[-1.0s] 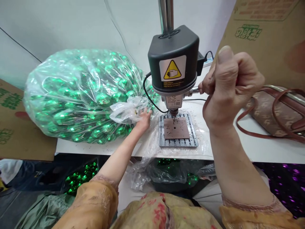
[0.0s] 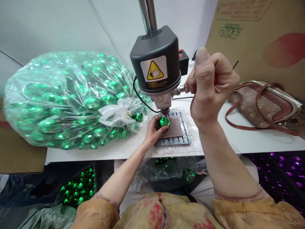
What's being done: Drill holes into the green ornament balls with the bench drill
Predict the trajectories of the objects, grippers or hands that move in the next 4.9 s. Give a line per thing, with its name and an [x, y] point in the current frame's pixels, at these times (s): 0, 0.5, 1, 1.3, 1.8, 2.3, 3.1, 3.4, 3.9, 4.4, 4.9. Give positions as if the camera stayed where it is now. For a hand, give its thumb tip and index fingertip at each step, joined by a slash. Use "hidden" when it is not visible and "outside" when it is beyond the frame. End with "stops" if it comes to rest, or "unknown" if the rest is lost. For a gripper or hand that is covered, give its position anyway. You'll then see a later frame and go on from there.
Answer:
drill press feed lever: [193, 84] [193, 85] [191, 96] [190, 97] [191, 101] [193, 85] [191, 85] [190, 85] [191, 85] stops
green ornament ball: [139, 117] [139, 117] [139, 117] [139, 117] [139, 117] [139, 117] [139, 117] [139, 117] [140, 118] [159, 122] [166, 123]
left hand: [168, 125]/[163, 117] [173, 129]/[167, 118] stops
right hand: [201, 53]/[202, 84] [200, 56]/[202, 87] [198, 85]/[202, 107] [197, 91]/[204, 110] [195, 100]/[202, 115] [196, 57]/[200, 89] [200, 52]/[200, 81] [203, 53]/[196, 83] [203, 53]/[198, 86] [203, 54]/[201, 86] [204, 54]/[201, 86]

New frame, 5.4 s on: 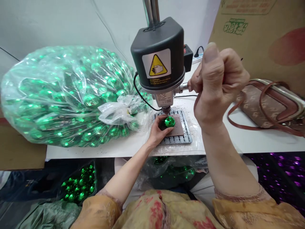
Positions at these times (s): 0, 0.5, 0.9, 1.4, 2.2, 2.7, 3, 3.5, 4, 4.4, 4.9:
drill press feed lever: [197, 82] [194, 93] [194, 97] [194, 93] [194, 82] [194, 82] [194, 81] [196, 80] stops
green ornament ball: [169, 122] [168, 122] [168, 122] [168, 122] [158, 160] hidden hidden hidden hidden hidden hidden
green ornament ball: hidden hidden hidden hidden hidden hidden hidden [145, 117] [158, 123] [162, 123] [169, 122]
left hand: [175, 127]/[167, 118] [174, 126]/[167, 118] [174, 126]/[167, 118] [174, 125]/[167, 118] [157, 154]/[160, 154] [145, 125]/[149, 125] unknown
right hand: [212, 47]/[208, 84] [208, 74]/[208, 103] [204, 86]/[208, 109] [204, 78]/[209, 105] [212, 41]/[207, 77] [214, 45]/[200, 80] [210, 46]/[206, 81] [213, 48]/[205, 85] [212, 48]/[205, 82] [212, 47]/[207, 83] [212, 47]/[205, 82]

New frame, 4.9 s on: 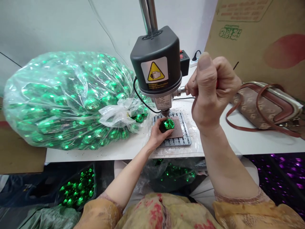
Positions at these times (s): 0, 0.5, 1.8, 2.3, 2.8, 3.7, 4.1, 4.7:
drill press feed lever: [193, 86] [191, 98] [193, 87] [192, 87] [192, 91] [198, 96] [201, 93] [200, 90]
green ornament ball: [169, 125] [169, 125] [168, 124] [161, 163] hidden hidden hidden hidden
open clear plastic bag: [171, 173] [171, 173] [171, 173] [171, 173] [169, 175] [180, 201] [180, 203] [181, 206]
left hand: [173, 129]/[167, 119] [174, 129]/[167, 119] [174, 128]/[166, 120] [164, 164]/[164, 158] [182, 193]/[179, 177] outside unknown
right hand: [205, 56]/[201, 86] [200, 88]/[203, 109] [198, 65]/[203, 94] [201, 58]/[205, 82] [203, 64]/[207, 84] [216, 74]/[209, 82] [219, 69]/[208, 82] [212, 60]/[203, 77]

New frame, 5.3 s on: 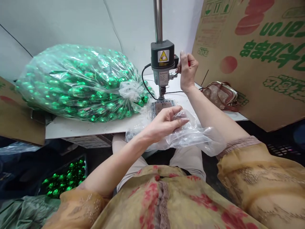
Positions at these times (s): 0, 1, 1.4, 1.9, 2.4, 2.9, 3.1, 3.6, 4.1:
green ornament ball: [141, 102] [141, 102] [141, 102] [141, 102] [145, 103] [152, 103] [154, 102] [159, 103] [161, 103]
open clear plastic bag: [176, 135] [164, 152] [163, 146] [159, 143] stops
left hand: [203, 121]/[184, 120] [150, 169]/[153, 152] [144, 152]/[151, 144] [139, 113]/[144, 110] unknown

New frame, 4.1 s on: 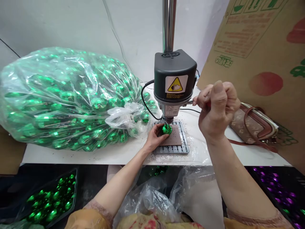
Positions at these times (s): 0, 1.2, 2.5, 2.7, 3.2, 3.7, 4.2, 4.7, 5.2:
drill press feed lever: [200, 101] [198, 108] [200, 98] stops
green ornament ball: [166, 129] [168, 133] [165, 136] [164, 168] hidden hidden hidden hidden hidden
green ornament ball: [145, 117] [145, 117] [145, 117] [145, 117] [145, 118] [158, 130] [165, 128] [169, 129] [169, 128]
left hand: [170, 135]/[164, 125] [174, 135]/[168, 127] [171, 139]/[165, 132] [171, 173]/[169, 165] [150, 119]/[148, 115] [157, 129]/[155, 125] [168, 130]/[164, 122] [170, 131]/[166, 125] [171, 132]/[166, 123]
right hand: [219, 84]/[210, 103] [213, 95]/[209, 117] [213, 72]/[211, 97] [216, 73]/[213, 96] [215, 76]/[212, 98] [217, 75]/[213, 95] [217, 76]/[211, 98] [217, 79]/[210, 98] [218, 80]/[211, 99]

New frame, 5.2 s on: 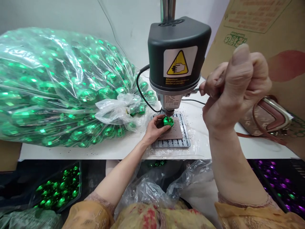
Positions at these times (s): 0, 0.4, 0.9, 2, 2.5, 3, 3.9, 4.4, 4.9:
drill press feed lever: [211, 85] [211, 85] [206, 98] [210, 86] [210, 85] [210, 86] [212, 86] [213, 77] [212, 82]
green ornament ball: [168, 122] [170, 126] [169, 125] [166, 127] [160, 181] hidden hidden hidden hidden
green ornament ball: [141, 109] [141, 109] [141, 109] [141, 109] [141, 109] [146, 116] [166, 124] [169, 123] [169, 125]
left hand: [171, 126]/[165, 116] [173, 130]/[167, 120] [174, 131]/[167, 120] [171, 131]/[165, 123] [149, 126]/[152, 126] [147, 111]/[147, 110] [170, 128]/[163, 119] [174, 129]/[167, 118] [173, 131]/[167, 120]
right hand: [244, 52]/[226, 85] [236, 48]/[226, 85] [230, 80]/[223, 111] [233, 53]/[222, 92] [243, 52]/[222, 88] [242, 54]/[223, 90] [241, 55]/[221, 89] [238, 31]/[229, 73] [239, 42]/[223, 83]

